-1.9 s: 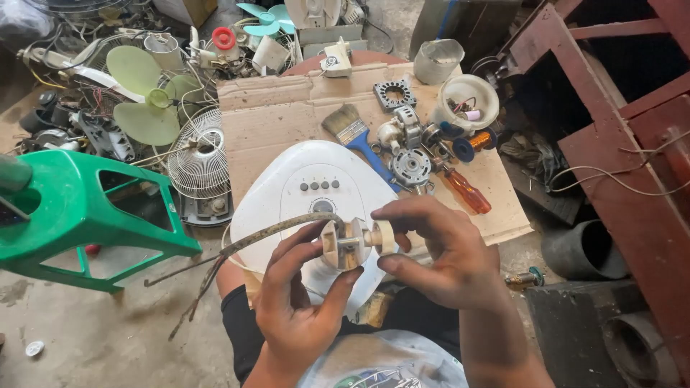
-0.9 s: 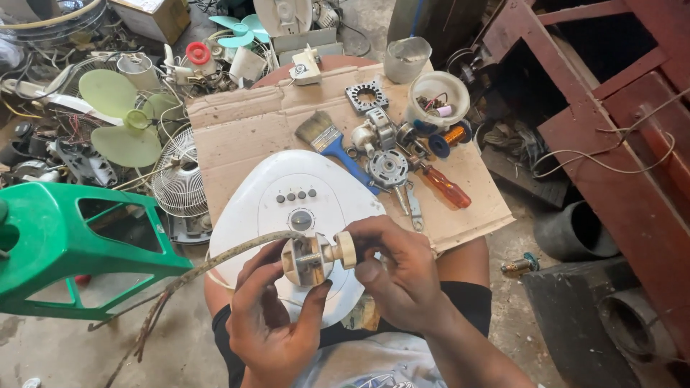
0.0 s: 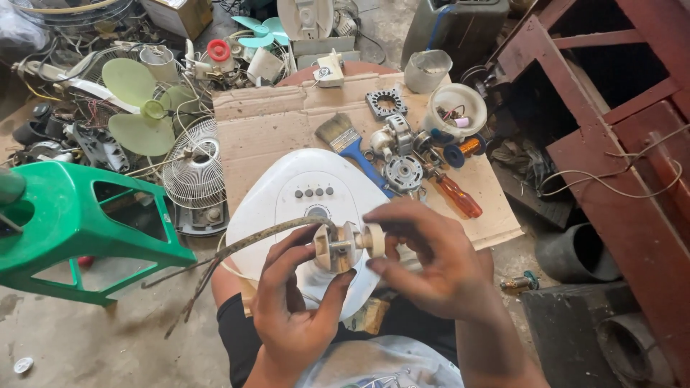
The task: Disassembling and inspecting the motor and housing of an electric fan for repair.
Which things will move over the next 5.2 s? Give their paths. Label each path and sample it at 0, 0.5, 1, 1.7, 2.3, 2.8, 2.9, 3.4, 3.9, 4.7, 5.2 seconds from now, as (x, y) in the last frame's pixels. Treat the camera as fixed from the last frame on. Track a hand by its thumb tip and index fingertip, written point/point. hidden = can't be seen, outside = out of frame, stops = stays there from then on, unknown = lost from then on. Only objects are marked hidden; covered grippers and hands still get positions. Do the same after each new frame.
cream knob with metal bolt: (372, 239) (375, 239) (374, 237) (374, 239) (375, 238) (376, 239) (375, 240) (378, 240) (416, 229) (407, 232) hidden
left hand: (346, 274)/(310, 248) (347, 275)/(313, 248) (323, 274)/(308, 249) (324, 274)/(301, 243) (321, 274)/(310, 247) (321, 273)/(310, 249) (321, 273)/(310, 249) (324, 271)/(313, 248) (327, 270)/(313, 247) (423, 327)/(415, 310) (433, 239)/(422, 208)
right hand: (372, 263)/(372, 219) (372, 258)/(368, 220) (383, 235)/(370, 224) (365, 281)/(382, 214) (372, 264)/(372, 228) (372, 261)/(380, 228) (365, 295)/(384, 191) (371, 295)/(384, 194) (403, 245)/(416, 214) (401, 239)/(412, 224) (419, 225)/(422, 203)

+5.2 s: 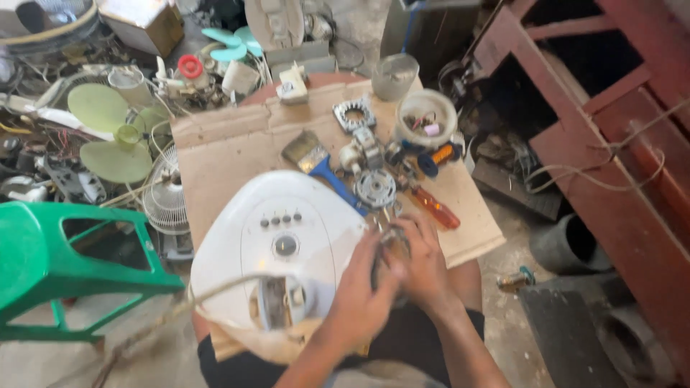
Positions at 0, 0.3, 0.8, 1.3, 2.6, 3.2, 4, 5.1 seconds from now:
white fan base with neck and wires: (280, 259) (280, 259) (280, 259) (280, 259) (280, 259) (280, 259) (280, 259) (264, 282)
beige ribbed plastic motor bracket: (292, 85) (292, 85) (292, 85) (279, 81) (373, 327) (364, 297) (402, 278) (313, 232)
right hand: (389, 249)/(389, 225) (348, 214)/(353, 197) (284, 148)/(286, 129) (280, 98)/(276, 88) (381, 365)/(376, 322) (418, 294)/(403, 296) (408, 354)/(458, 336) (277, 335)/(324, 314)

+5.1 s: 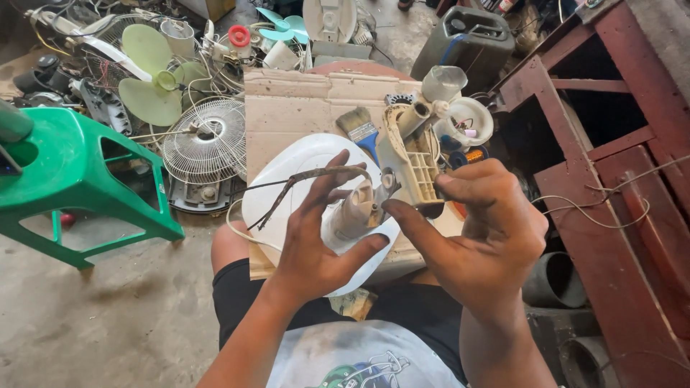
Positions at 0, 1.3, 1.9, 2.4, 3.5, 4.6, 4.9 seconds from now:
white fan base with neck and wires: (321, 211) (299, 217) (299, 217) (319, 209) (288, 208) (305, 199) (316, 202)
beige ribbed plastic motor bracket: (410, 156) (420, 163) (421, 163) (411, 174) (382, 175) (377, 155) (387, 163)
left hand: (382, 235)/(360, 187) (223, 332)/(224, 324) (332, 254)/(329, 240) (310, 195)/(328, 203) (369, 226)/(342, 183) (382, 235)/(338, 193) (383, 238)/(348, 188)
right hand: (392, 209)/(448, 189) (408, 211)/(468, 196) (403, 211)/(466, 202) (378, 225)/(433, 218) (382, 228)/(418, 182) (377, 175)/(382, 105) (376, 204)/(395, 121)

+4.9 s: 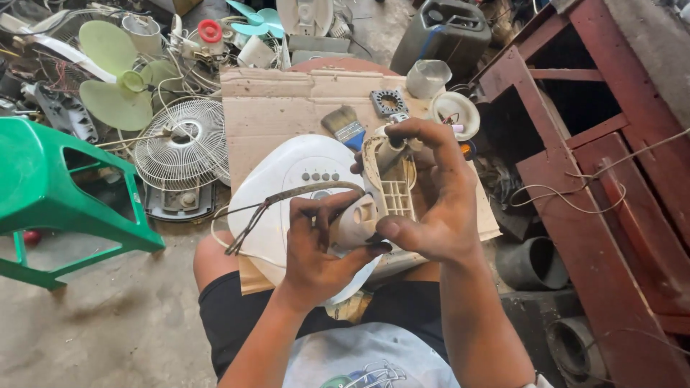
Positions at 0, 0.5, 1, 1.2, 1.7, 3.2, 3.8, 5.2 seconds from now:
white fan base with neck and wires: (310, 216) (312, 215) (306, 218) (297, 224) (289, 219) (321, 211) (329, 220) (310, 215)
beige ribbed plastic motor bracket: (390, 178) (385, 164) (387, 186) (385, 197) (381, 194) (523, 163) (482, 191) (410, 179)
left hand: (383, 249)/(344, 198) (383, 250)/(335, 206) (383, 263)/(337, 211) (377, 246)/(342, 201) (375, 251)/(338, 202) (380, 245)/(349, 199) (401, 225)/(356, 196) (400, 219)/(361, 196)
right hand: (383, 225)/(394, 130) (373, 188)/(380, 112) (375, 245)/(390, 136) (393, 236)/(391, 146) (379, 192)/(389, 148) (498, 185)/(550, 127) (480, 210)/(529, 179) (410, 200)/(414, 168)

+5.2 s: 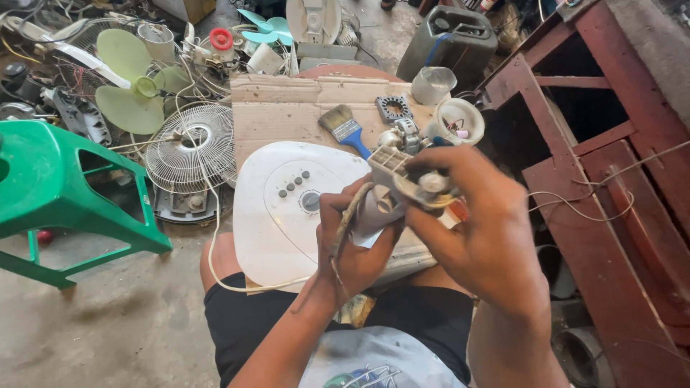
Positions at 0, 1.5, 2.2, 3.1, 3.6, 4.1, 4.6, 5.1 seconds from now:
white fan base with neck and wires: (313, 216) (318, 228) (300, 232) (279, 231) (290, 227) (302, 224) (294, 217) (285, 235)
beige ribbed plastic motor bracket: (410, 181) (408, 147) (416, 169) (409, 174) (494, 171) (469, 192) (425, 237) (431, 267)
left hand: (401, 221)/(363, 198) (404, 199)/(347, 184) (399, 204)/(350, 204) (393, 207)/(351, 207) (394, 227)/(368, 185) (363, 244)/(324, 208) (370, 223)/(339, 220) (367, 240)/(336, 245)
right hand: (409, 201)/(413, 171) (413, 222)/(448, 157) (436, 187)/(439, 118) (435, 162)/(432, 165) (542, 157)/(536, 140) (499, 177)/(490, 165) (423, 227)/(425, 197) (415, 278)/(442, 246)

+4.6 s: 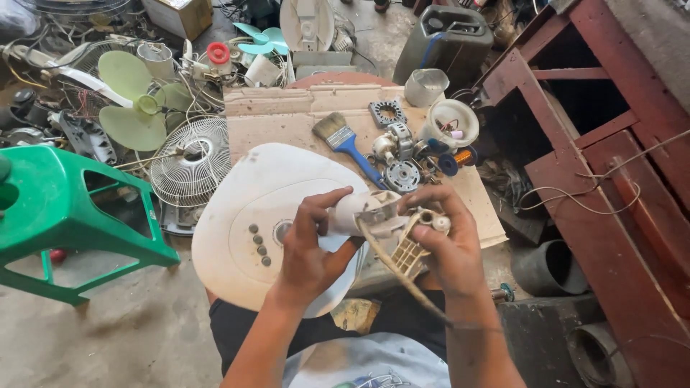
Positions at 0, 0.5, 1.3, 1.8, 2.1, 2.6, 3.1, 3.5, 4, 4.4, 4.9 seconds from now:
white fan base with neck and wires: (285, 228) (276, 248) (285, 248) (292, 260) (287, 280) (278, 286) (288, 287) (295, 288) (321, 282) (320, 279) (303, 289)
beige ribbed plastic motor bracket: (415, 242) (418, 275) (403, 222) (389, 212) (397, 207) (397, 207) (397, 207) (397, 207) (397, 207) (396, 205) (422, 199)
left hand: (361, 230)/(329, 229) (358, 248)/(326, 255) (331, 205)/(274, 207) (340, 204)/(286, 222) (335, 226)/(297, 256) (334, 246)/(302, 269) (314, 255)/(285, 240) (310, 236)/(263, 221) (344, 237)/(309, 241) (351, 239)/(313, 223) (347, 232)/(311, 196)
right hand: (412, 232)/(414, 202) (402, 286)/(427, 253) (408, 180)/(400, 170) (390, 196)/(398, 188) (393, 226)/(400, 177) (342, 183)/(345, 168) (350, 166)/(333, 154) (415, 197)/(409, 188) (412, 212)/(409, 200) (393, 204)/(411, 180) (427, 202)/(452, 181)

